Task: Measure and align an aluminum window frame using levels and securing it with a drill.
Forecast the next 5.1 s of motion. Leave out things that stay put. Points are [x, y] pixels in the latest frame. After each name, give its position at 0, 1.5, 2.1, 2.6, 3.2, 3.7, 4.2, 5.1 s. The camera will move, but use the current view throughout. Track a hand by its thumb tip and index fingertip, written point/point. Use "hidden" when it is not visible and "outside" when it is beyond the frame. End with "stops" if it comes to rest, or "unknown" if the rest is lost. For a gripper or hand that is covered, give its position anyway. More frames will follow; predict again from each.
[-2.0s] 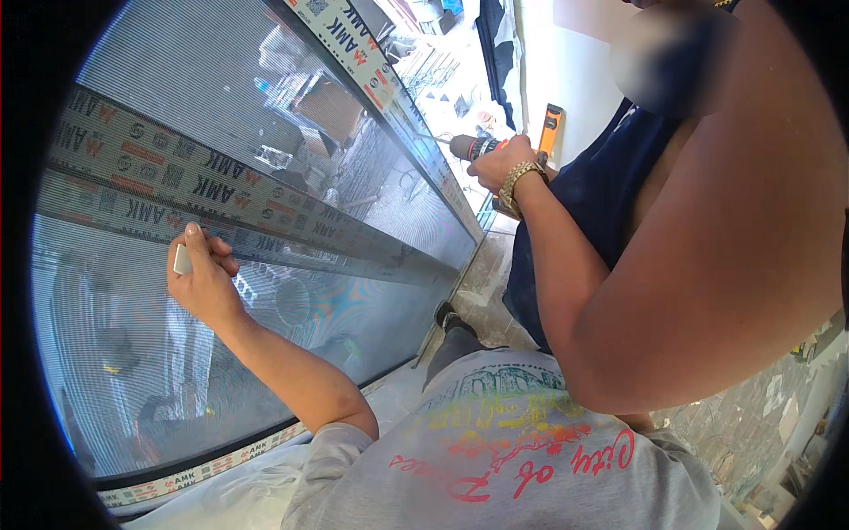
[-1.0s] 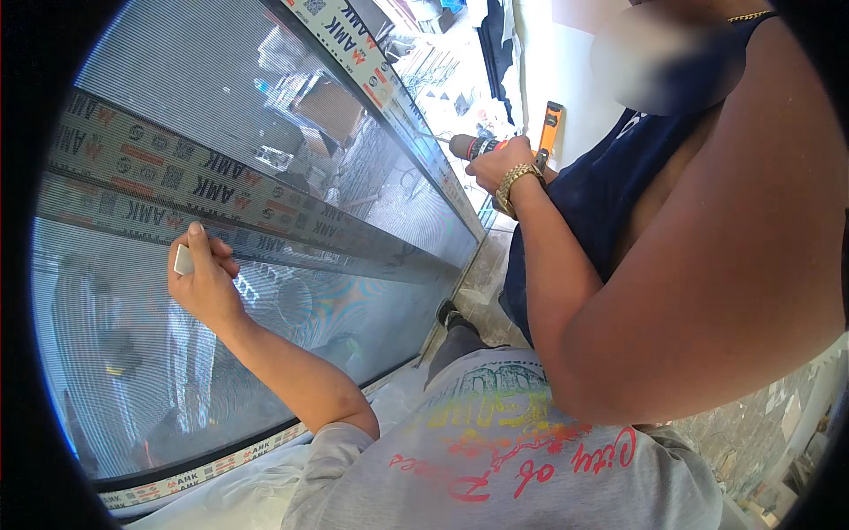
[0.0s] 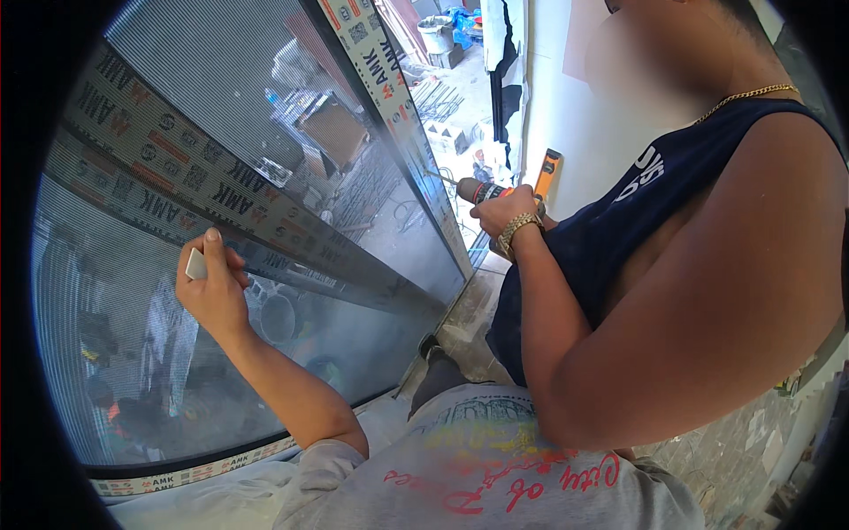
small white plastic handle piece: [195, 264] [183, 279] [196, 275] [199, 271] [200, 255] [205, 258] [210, 261] [458, 341]
metal locking pliers: hidden [528, 387] [530, 387] [534, 382] [542, 376] [540, 377] [538, 377] hidden
left hand: [211, 227]/[222, 239] [192, 244]/[205, 258] [209, 241]/[218, 250] [216, 238]/[224, 246] [213, 219]/[223, 232] unknown
right hand: [533, 220]/[494, 203] [474, 219]/[509, 201] [540, 407]/[551, 401] [544, 405]/[552, 402] [548, 329]/[554, 320] [520, 237]/[522, 212] [505, 217]/[510, 205] [546, 204]/[516, 193]

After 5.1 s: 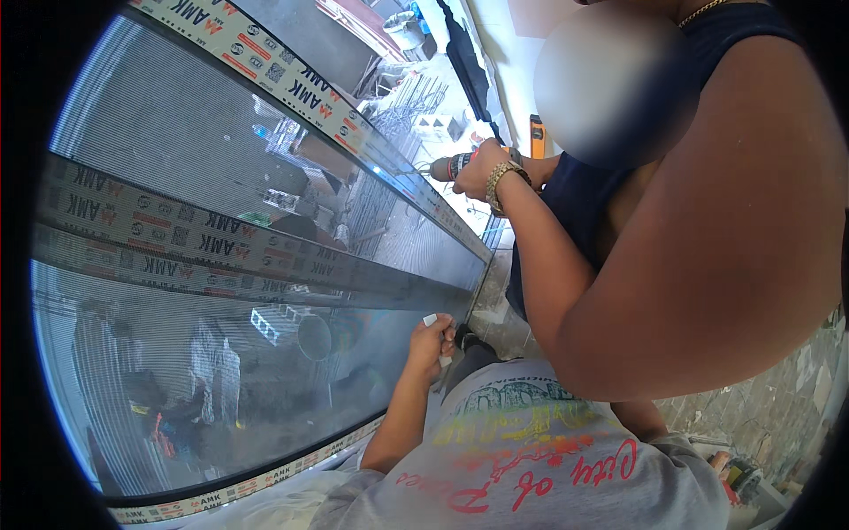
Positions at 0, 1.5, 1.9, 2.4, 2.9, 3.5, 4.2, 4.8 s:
small white plastic handle piece: [436, 338] [416, 343] [427, 339] [408, 309] [402, 274] [419, 214] [395, 154] [395, 160]
metal locking pliers: hidden hidden [542, 350] [489, 314] [435, 267] [426, 211] [402, 220] [390, 227]
left hand: [448, 319]/[449, 322] [420, 319]/[424, 323] [422, 315]/[431, 321] [399, 281]/[406, 285] [411, 262]/[419, 264] [403, 201]/[427, 193] [400, 204]/[389, 197] [378, 205]/[390, 206]
right hand: [501, 182]/[470, 179] [514, 169]/[467, 174] [548, 360]/[553, 354] [478, 316]/[483, 321] [428, 276]/[433, 272] [431, 212]/[434, 195] [413, 157]/[409, 153] [413, 159]/[407, 155]

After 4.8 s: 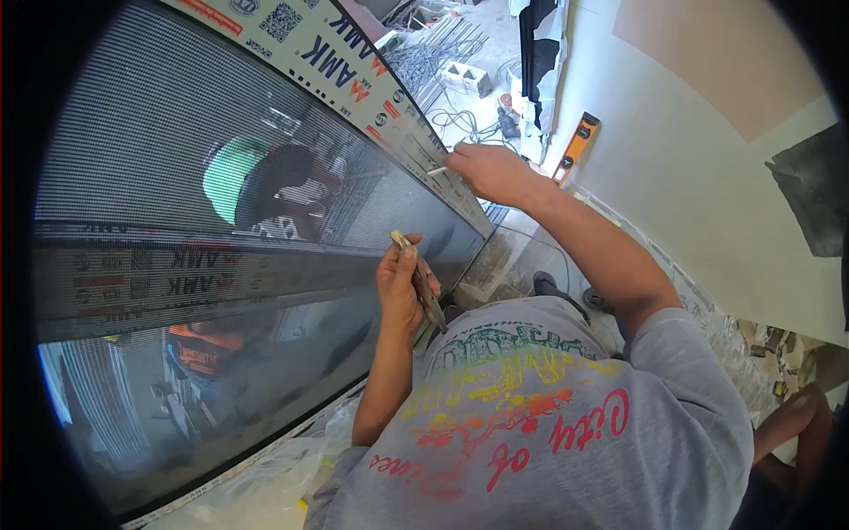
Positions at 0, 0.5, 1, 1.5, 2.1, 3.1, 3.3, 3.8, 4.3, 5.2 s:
small white plastic handle piece: [439, 170] [424, 159] [414, 172] [408, 185] [402, 202] [342, 413] [334, 448] [294, 471] [305, 464] hidden
metal locking pliers: [418, 278] [406, 281] [390, 287] [429, 259] [402, 286] [357, 424] [342, 455] [322, 467] [312, 408] [457, 239]
left hand: [407, 248]/[420, 240] [393, 252]/[416, 244] [379, 256]/[401, 254] [450, 266]/[426, 228] [421, 292]/[410, 268] [327, 416]/[339, 399] [320, 449]/[321, 444] [295, 481]/[297, 473] [305, 454]/[304, 456] [447, 227]/[472, 223]
right hand: [465, 176]/[457, 166] [444, 178]/[443, 170] [441, 174]/[436, 167] [434, 181]/[427, 178] [432, 209]/[425, 199] [358, 425]/[344, 415] [344, 467]/[321, 455] [335, 476]/[337, 467] [334, 418]/[333, 412] [477, 286]/[474, 267]

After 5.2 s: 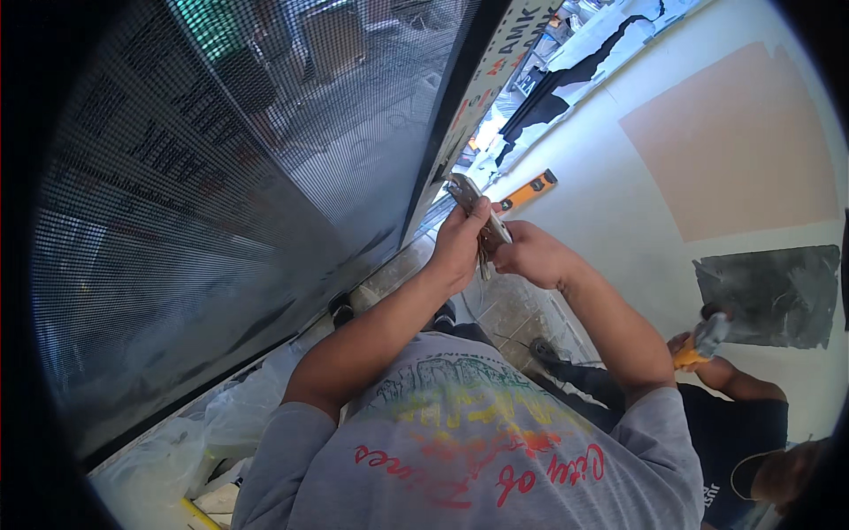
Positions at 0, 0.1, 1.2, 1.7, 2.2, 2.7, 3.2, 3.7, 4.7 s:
metal locking pliers: [480, 219] [478, 215] [475, 197] [473, 195] [421, 192] [511, 161] [480, 176] [477, 177] [472, 165]
left hand: [482, 201]/[495, 205] [478, 193]/[493, 199] [467, 169]/[497, 188] [468, 178]/[493, 193] [412, 155]/[438, 153] [472, 122]/[499, 131] [461, 147]/[479, 158] [470, 161]/[481, 180] [472, 166]/[490, 165]
right hand: [500, 263]/[486, 251] [497, 257]/[485, 247] [476, 207]/[476, 217] [470, 211]/[481, 223] [436, 175]/[448, 180] [486, 155]/[494, 163] [475, 185]/[482, 196] [471, 188]/[485, 199] [493, 170]/[509, 173]

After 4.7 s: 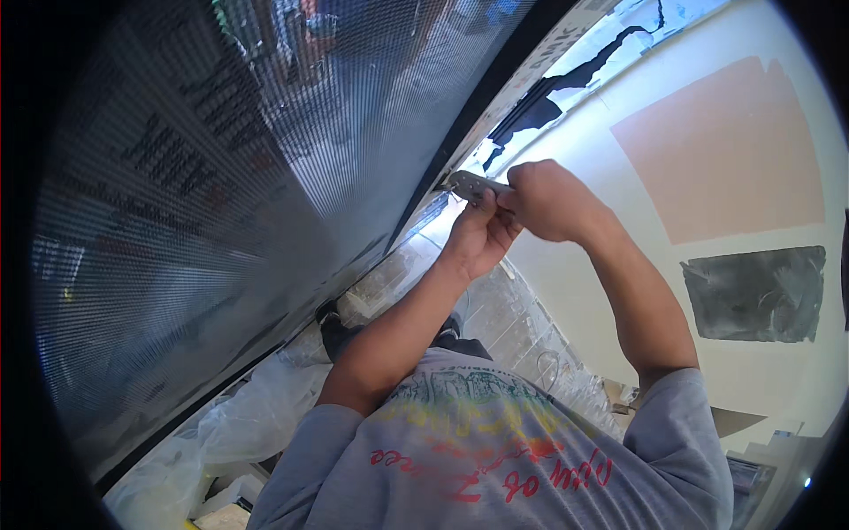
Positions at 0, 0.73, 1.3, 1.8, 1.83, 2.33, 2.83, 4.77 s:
metal locking pliers: [488, 195] [588, 234] [531, 254] [492, 252] [490, 250] [482, 242] [480, 241] [609, 344]
left hand: [488, 196]/[506, 194] [595, 210]/[602, 216] [564, 254]/[558, 252] [510, 231]/[513, 247] [506, 227]/[510, 243] [484, 215]/[507, 235] [474, 210]/[508, 221] [657, 4]/[730, 11]
right hand: [513, 202]/[529, 205] [635, 268]/[642, 267] [588, 297]/[573, 309] [510, 287]/[495, 277] [507, 285]/[492, 275] [503, 271]/[491, 266] [498, 269]/[492, 258] [604, 358]/[597, 358]

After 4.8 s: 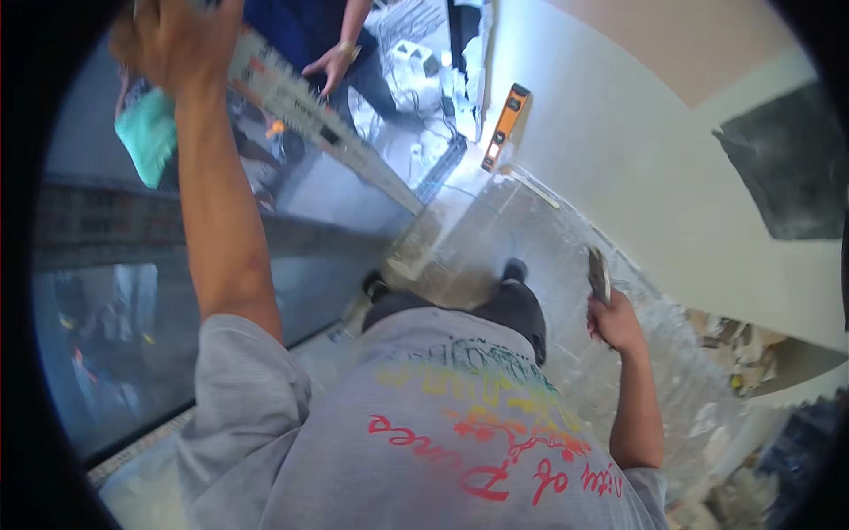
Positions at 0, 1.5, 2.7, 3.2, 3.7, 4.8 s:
metal locking pliers: [600, 285] [374, 165] [375, 173] [387, 183] [397, 187] [384, 178]
right hand: [590, 305]/[588, 305] [383, 175]/[386, 174] [395, 191]/[408, 189] [397, 201]/[392, 195] [409, 203]/[400, 194] [419, 202]/[422, 204]

